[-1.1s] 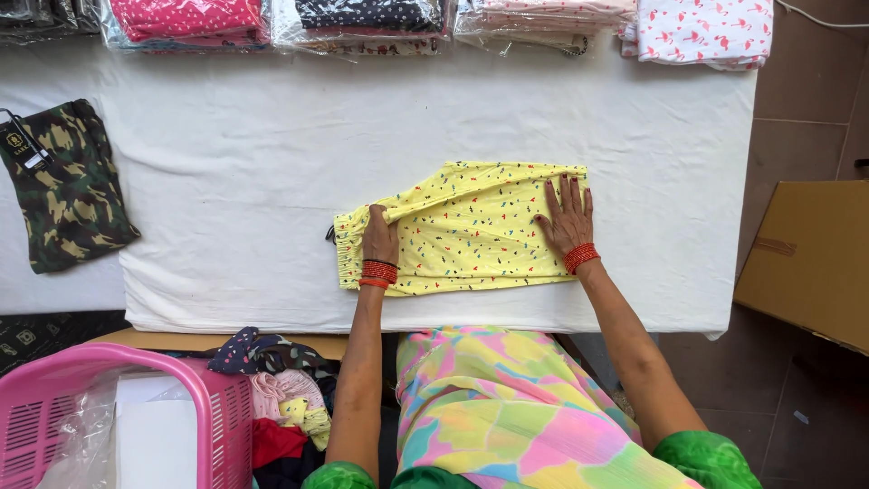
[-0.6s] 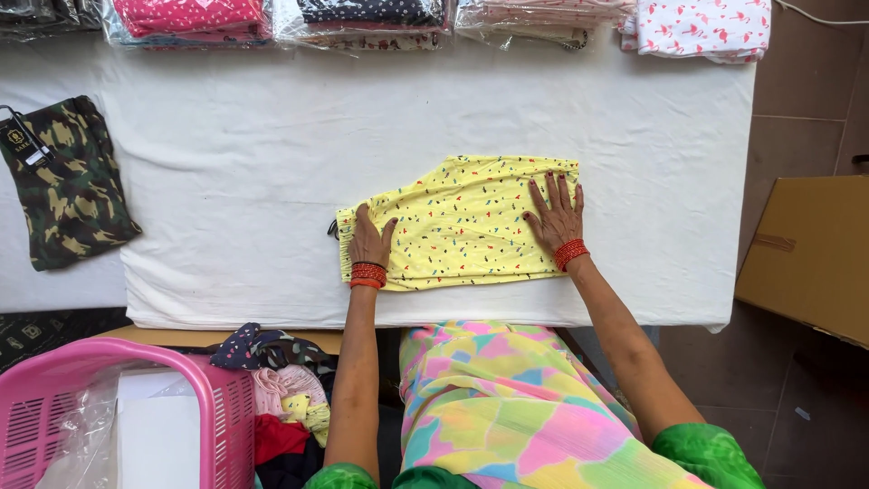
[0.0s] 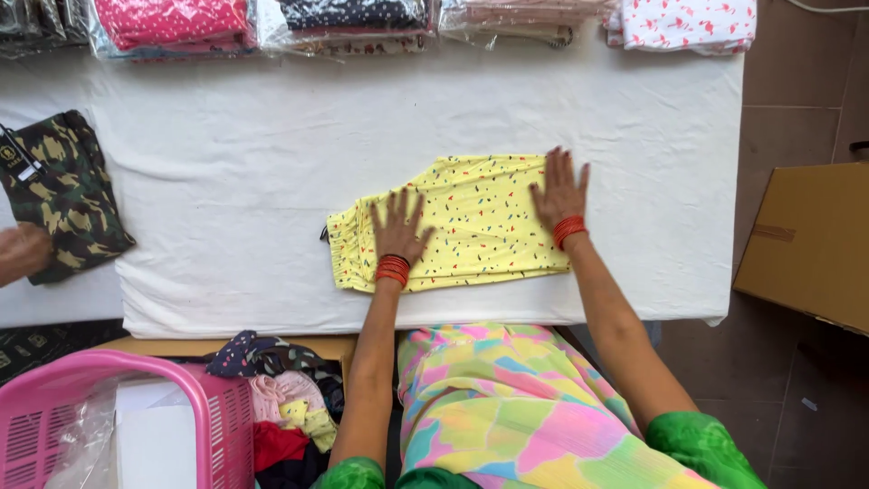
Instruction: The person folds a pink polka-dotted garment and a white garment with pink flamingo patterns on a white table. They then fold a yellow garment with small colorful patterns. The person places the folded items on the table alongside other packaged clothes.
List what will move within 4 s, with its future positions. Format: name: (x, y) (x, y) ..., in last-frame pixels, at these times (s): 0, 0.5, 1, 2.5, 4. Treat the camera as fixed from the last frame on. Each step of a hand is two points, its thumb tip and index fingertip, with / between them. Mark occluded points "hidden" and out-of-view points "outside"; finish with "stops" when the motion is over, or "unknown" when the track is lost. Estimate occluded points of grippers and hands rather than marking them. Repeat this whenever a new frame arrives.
yellow patterned shorts: (459, 225) (465, 216) (467, 219) (406, 222) (416, 234)
left hand: (434, 228)/(423, 195) (465, 242)/(451, 209) (421, 236)/(404, 212) (365, 260)/(366, 252) (465, 295)/(464, 264)
right hand: (526, 189)/(545, 154) (504, 229)/(531, 194) (551, 245)/(590, 223) (374, 273)/(370, 252) (441, 221)/(437, 188)

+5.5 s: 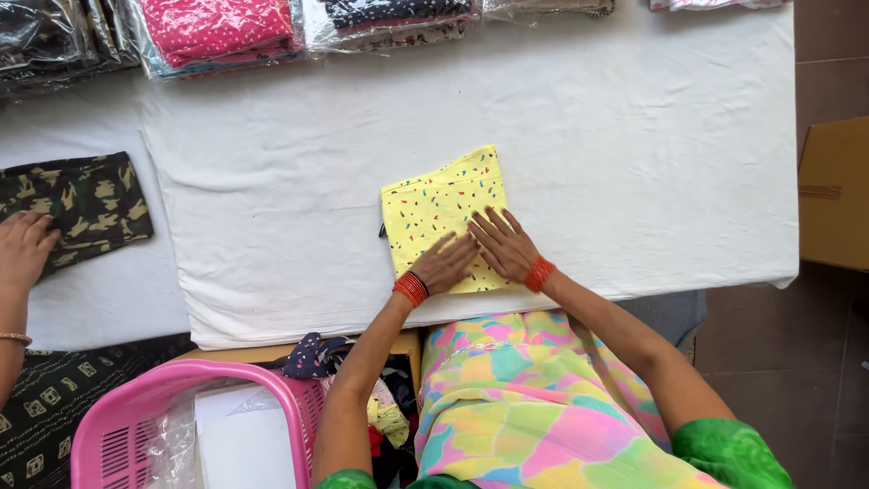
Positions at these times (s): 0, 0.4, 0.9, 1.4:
yellow patterned shorts: (448, 220) (446, 222) (447, 233) (437, 236)
left hand: (471, 271)/(476, 240) (468, 296)/(483, 277) (471, 305)/(477, 284) (470, 309)/(486, 288)
right hand: (481, 256)/(468, 229) (429, 178)/(420, 148) (425, 141)/(430, 102) (380, 221)/(363, 201)

